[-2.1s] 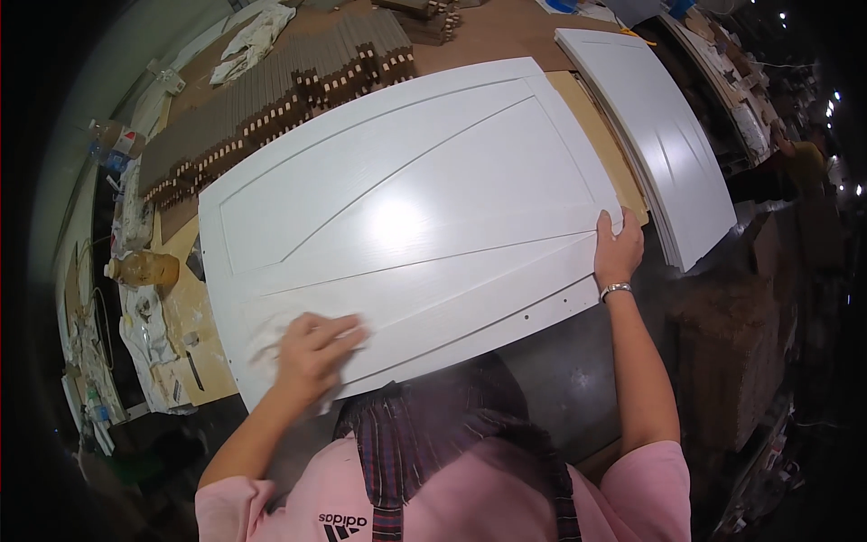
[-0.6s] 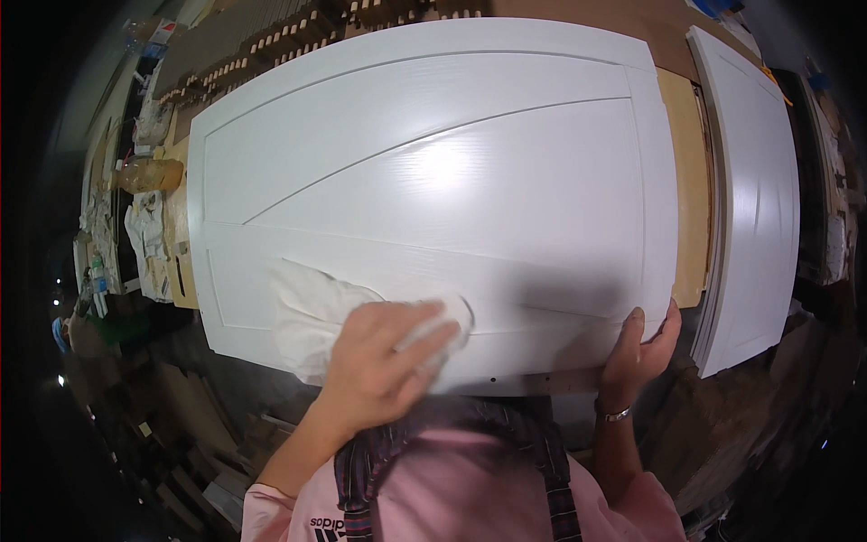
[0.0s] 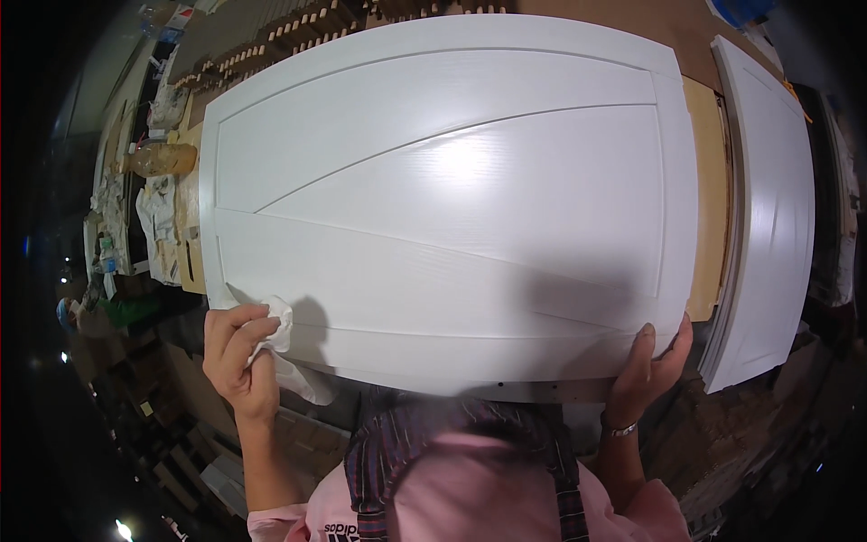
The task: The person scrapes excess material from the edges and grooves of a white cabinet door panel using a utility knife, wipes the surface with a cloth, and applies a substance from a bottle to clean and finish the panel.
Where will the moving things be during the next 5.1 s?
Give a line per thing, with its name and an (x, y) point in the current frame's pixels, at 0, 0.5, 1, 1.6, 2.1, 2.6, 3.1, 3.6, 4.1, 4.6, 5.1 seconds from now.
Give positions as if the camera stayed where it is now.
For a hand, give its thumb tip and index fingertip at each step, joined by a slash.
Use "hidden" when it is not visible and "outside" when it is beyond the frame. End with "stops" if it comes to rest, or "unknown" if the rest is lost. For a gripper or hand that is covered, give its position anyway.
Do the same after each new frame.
white cabinet door panel with V-shaped trim: (447, 196) (428, 199) (407, 187) (366, 141) (456, 119) (438, 123) (435, 133) (428, 133) (429, 133) (421, 144) (472, 106)
white wiping cloth: (282, 346) (269, 331) (243, 285) (193, 258) (259, 308) (310, 323) (249, 318) (266, 314) (230, 319) (178, 326) hidden
left hand: (258, 352)/(266, 324) (243, 314)/(251, 294) (225, 220)/(229, 213) (159, 211)/(151, 202) (373, 341)/(375, 326) (432, 361)/(448, 349) (337, 333)/(353, 315) (351, 337)/(380, 329) (301, 334)/(316, 316) (148, 321)/(136, 304) (183, 238)/(182, 232)
right hand: (649, 332)/(678, 308) (684, 297)/(680, 302) (693, 198)/(682, 213) (795, 289)/(775, 287) (768, 299)/(754, 273) (762, 313)/(736, 332) (759, 322)/(734, 338) (769, 311)/(744, 314) (762, 329)/(735, 343) (759, 322)/(740, 324) (783, 307)/(771, 286)

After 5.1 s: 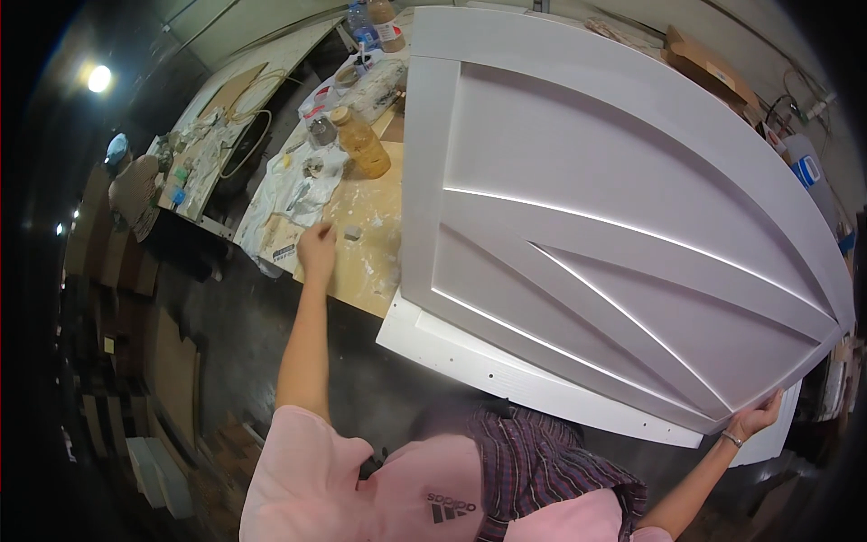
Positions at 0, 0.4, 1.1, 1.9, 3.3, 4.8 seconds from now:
white cabinet door panel with V-shaped trim: (616, 251) (596, 254) (633, 256) (647, 259) (667, 279) (694, 287)
flat black scraper blade: (323, 256) (310, 254) (563, 354) (558, 350) (599, 371) (683, 386)
left hand: (336, 230)/(333, 223) (312, 263)/(308, 262) (546, 349)/(570, 348) (549, 349)/(568, 346) (596, 368)/(615, 367) (688, 383)/(704, 380)
right hand: (780, 391)/(773, 380) (776, 391)/(765, 391) (774, 394)/(763, 389) (773, 390)/(759, 401) (768, 390)/(758, 393) (767, 394)/(752, 392)

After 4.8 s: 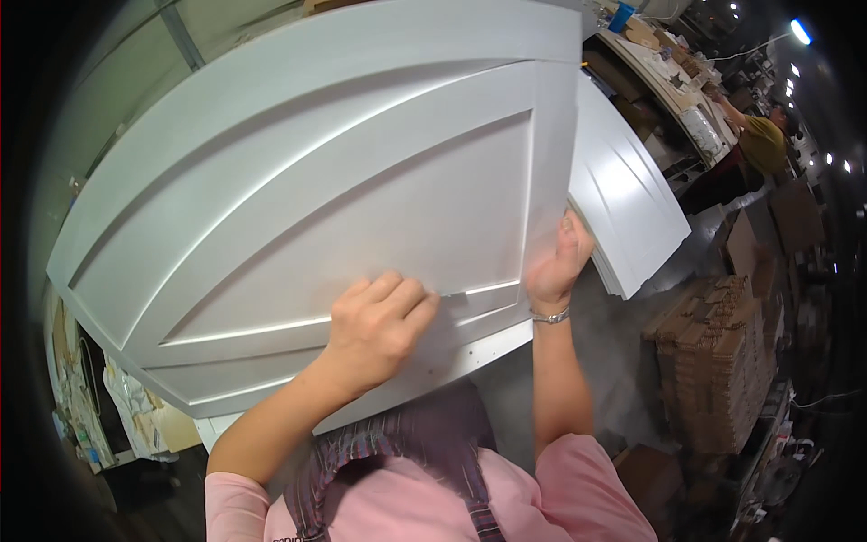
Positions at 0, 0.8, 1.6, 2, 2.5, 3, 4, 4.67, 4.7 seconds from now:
white cabinet door panel with V-shaped trim: (345, 217) (327, 210) (308, 238) (308, 247) (306, 307) (316, 312) (313, 305) (279, 326) (281, 328)
flat black scraper blade: (450, 298) (373, 250) (193, 337) (152, 358) (183, 400) (196, 404) (173, 411) stops
utility knife with white-tipped blade: hidden hidden hidden hidden hidden hidden (136, 392) (128, 367) (135, 358)
left hand: (406, 313)/(424, 294) (334, 270)/(346, 257) (191, 349)/(186, 345) (148, 359)/(149, 353) (180, 399)/(183, 403) (193, 405)/(197, 412) (138, 401)/(134, 400) (134, 381)/(134, 374) (139, 376)/(138, 368)
right hand: (565, 220)/(546, 231) (567, 221)/(551, 236) (563, 220)/(547, 199) (555, 232)/(548, 249) (492, 223)/(512, 248) (490, 224)/(515, 243) (412, 326)/(413, 308) (380, 338)/(382, 327) (376, 338)/(377, 327)

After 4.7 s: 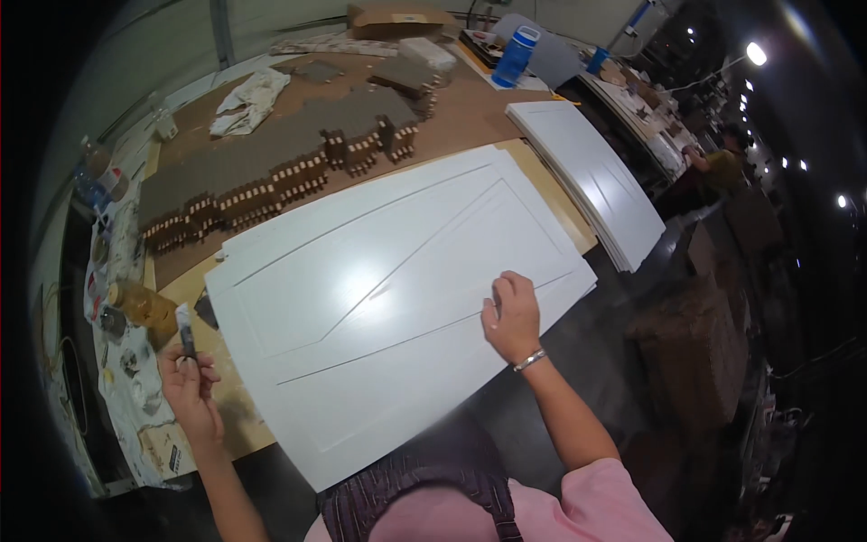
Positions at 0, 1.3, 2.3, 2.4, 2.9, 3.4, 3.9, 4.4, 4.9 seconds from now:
white cabinet door panel with V-shaped trim: (390, 301) (473, 264) (474, 251) (474, 250) (464, 257) (466, 246) stops
utility knife with white-tipped blade: (186, 335) (525, 284) (474, 188) (475, 181) (473, 170) stops
left hand: (189, 358)/(188, 348) (512, 302)/(523, 275) (468, 198)/(470, 183) (469, 192)/(471, 178) (460, 172)/(470, 163) (463, 168)/(475, 161) (469, 168)/(481, 161) (467, 171)/(477, 164) (469, 162)/(466, 169)
right hand: (493, 300)/(498, 289) (548, 360)/(543, 351) (569, 292)/(566, 280) (571, 291)/(566, 282) (572, 300)/(568, 291) (546, 264)/(554, 233) stops

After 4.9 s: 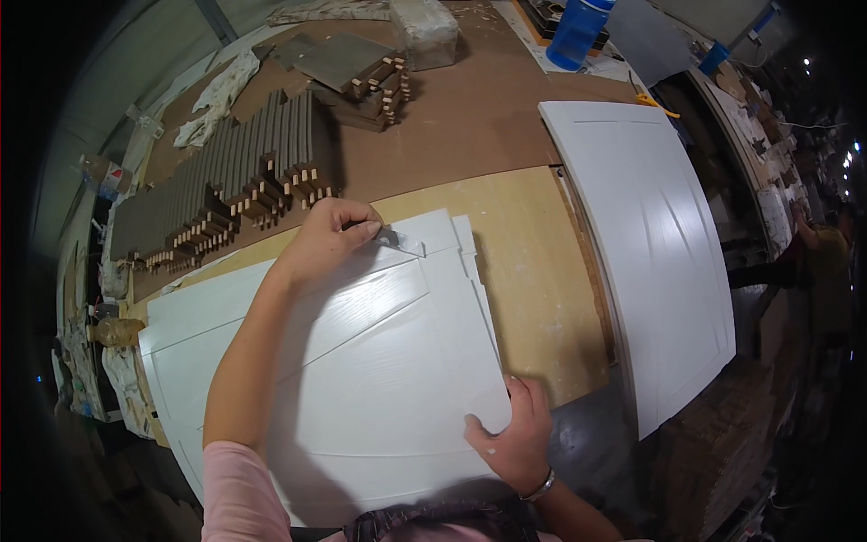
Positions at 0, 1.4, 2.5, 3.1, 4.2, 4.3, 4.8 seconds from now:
white cabinet door panel with V-shaped trim: (336, 373) (338, 364) (333, 368) (337, 373) (369, 377) (371, 372) (370, 384)
utility knife with white-tipped blade: (389, 236) (396, 243) (384, 243) (410, 198) (475, 215) (480, 221) (544, 334)
left hand: (377, 226)/(375, 236) (376, 247)/(394, 234) (369, 254)/(382, 230) (382, 206)/(397, 187) (448, 216)/(471, 205) (453, 219)/(476, 209) (527, 360)/(523, 344)
right hand: (472, 419)/(504, 379) (474, 417)/(503, 380) (471, 416)/(501, 376) (471, 417)/(499, 376) (486, 431)/(522, 389) (488, 431)/(522, 388) (524, 357)/(515, 346)

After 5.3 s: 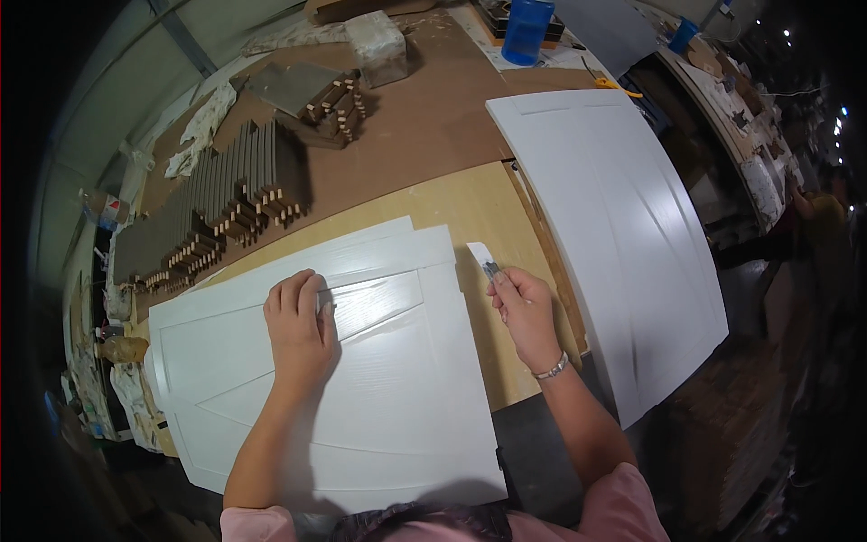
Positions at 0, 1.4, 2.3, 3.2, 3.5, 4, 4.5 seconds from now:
white cabinet door panel with V-shaped trim: (332, 379) (336, 382) (342, 383) (338, 381) (315, 366) stops
utility knife with white-tipped blade: (489, 267) (451, 267) (450, 259) (439, 253) (366, 334) (227, 413) (147, 398)
left hand: (323, 310)/(319, 279) (326, 311)/(319, 281) (324, 310)/(319, 280) (328, 306)/(322, 280) (356, 337)/(347, 318) (263, 418)/(273, 413) (145, 407)/(152, 410)
right hand: (497, 275)/(489, 295) (471, 265)/(491, 279) (476, 259)/(494, 265) (479, 253)/(488, 263) (437, 308)/(426, 319) (321, 421)/(311, 403) (376, 437)/(373, 433)

